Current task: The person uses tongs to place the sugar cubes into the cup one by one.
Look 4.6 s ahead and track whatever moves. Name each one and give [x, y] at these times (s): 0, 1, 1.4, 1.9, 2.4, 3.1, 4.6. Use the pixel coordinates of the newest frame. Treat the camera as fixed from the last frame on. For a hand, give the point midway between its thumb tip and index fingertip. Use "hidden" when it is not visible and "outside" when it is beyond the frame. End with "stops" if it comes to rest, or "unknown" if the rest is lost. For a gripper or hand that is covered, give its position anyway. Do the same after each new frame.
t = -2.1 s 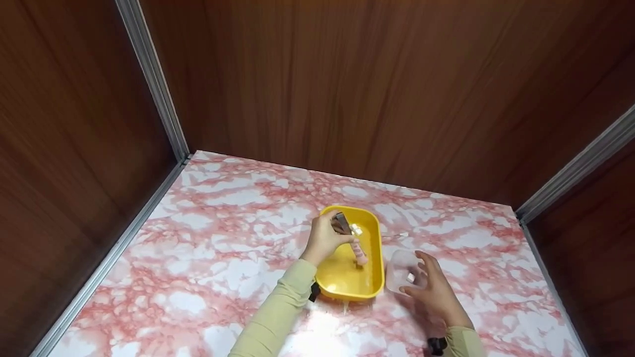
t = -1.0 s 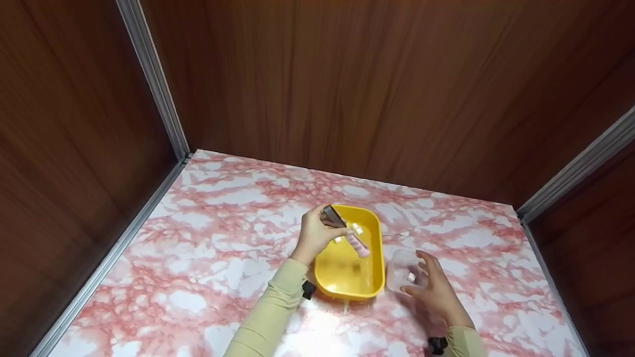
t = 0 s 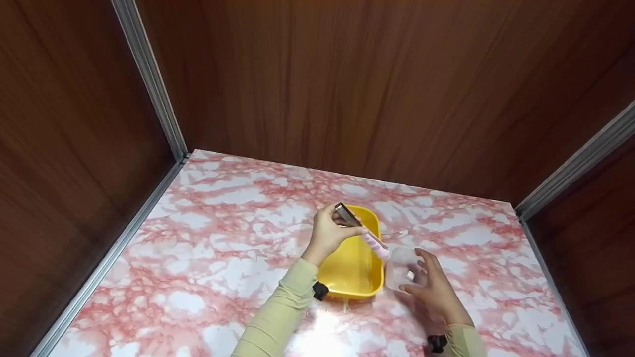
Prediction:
metal tongs with pink tips: [362, 231] [382, 236] [387, 239] [390, 240] [391, 244] [390, 242] [383, 233]
left hand: [364, 219] [384, 223] [391, 227] [394, 229] [394, 231] [393, 231] [382, 218]

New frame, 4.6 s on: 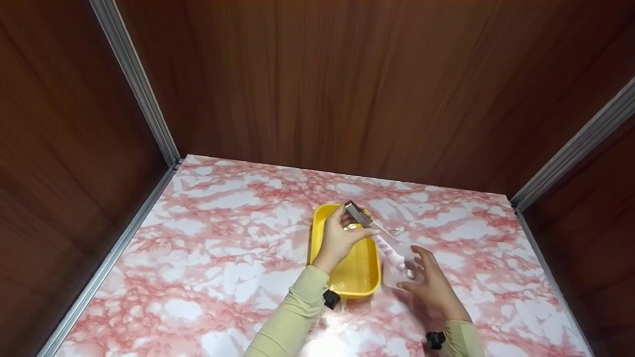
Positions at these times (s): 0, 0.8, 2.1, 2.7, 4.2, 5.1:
metal tongs with pink tips: [377, 232] [357, 223] [341, 208] [342, 204] [342, 207] [344, 211]
left hand: [375, 217] [356, 209] [343, 195] [345, 190] [345, 192] [351, 200]

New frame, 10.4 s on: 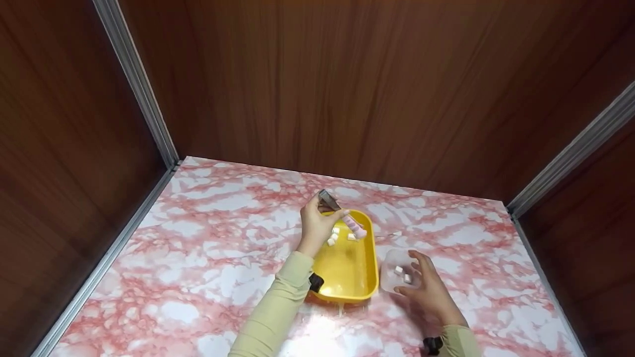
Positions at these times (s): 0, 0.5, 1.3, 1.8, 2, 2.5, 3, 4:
metal tongs with pink tips: [343, 214] [343, 216] [364, 225] [375, 235] [379, 241] [382, 247] stops
left hand: [347, 202] [345, 204] [365, 213] [376, 222] [380, 226] [383, 233] [383, 235] [382, 238]

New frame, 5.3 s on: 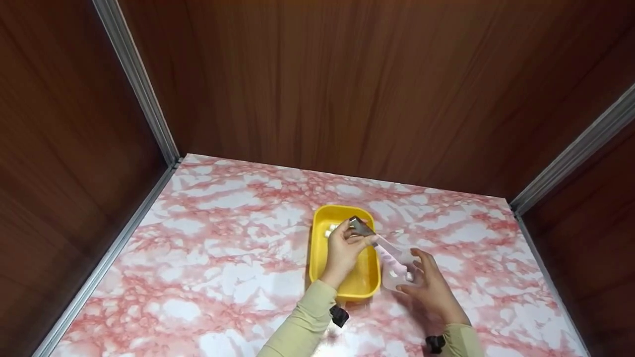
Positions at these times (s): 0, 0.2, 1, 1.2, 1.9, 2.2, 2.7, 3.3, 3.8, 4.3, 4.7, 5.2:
metal tongs with pink tips: [378, 244] [376, 242] [359, 231] [355, 226] [342, 217] [336, 210] stops
left hand: [376, 226] [372, 225] [354, 216] [349, 212] [338, 204] [334, 197] [332, 193] [336, 192] [339, 192] [338, 193] [338, 196] [339, 199]

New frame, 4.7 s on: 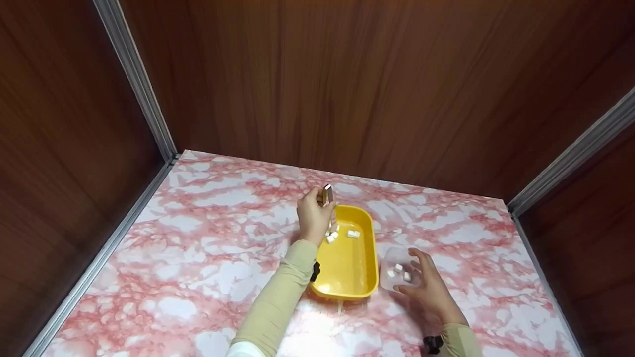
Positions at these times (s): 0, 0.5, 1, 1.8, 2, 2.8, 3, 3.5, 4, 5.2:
metal tongs with pink tips: [331, 207] [333, 209] [334, 209] [332, 209] [332, 210] [333, 210] [333, 210] [332, 211] [334, 211] [346, 216]
left hand: [337, 195] [338, 199] [340, 198] [338, 199] [337, 199] [338, 200] [338, 200] [337, 200] [338, 200] [345, 205]

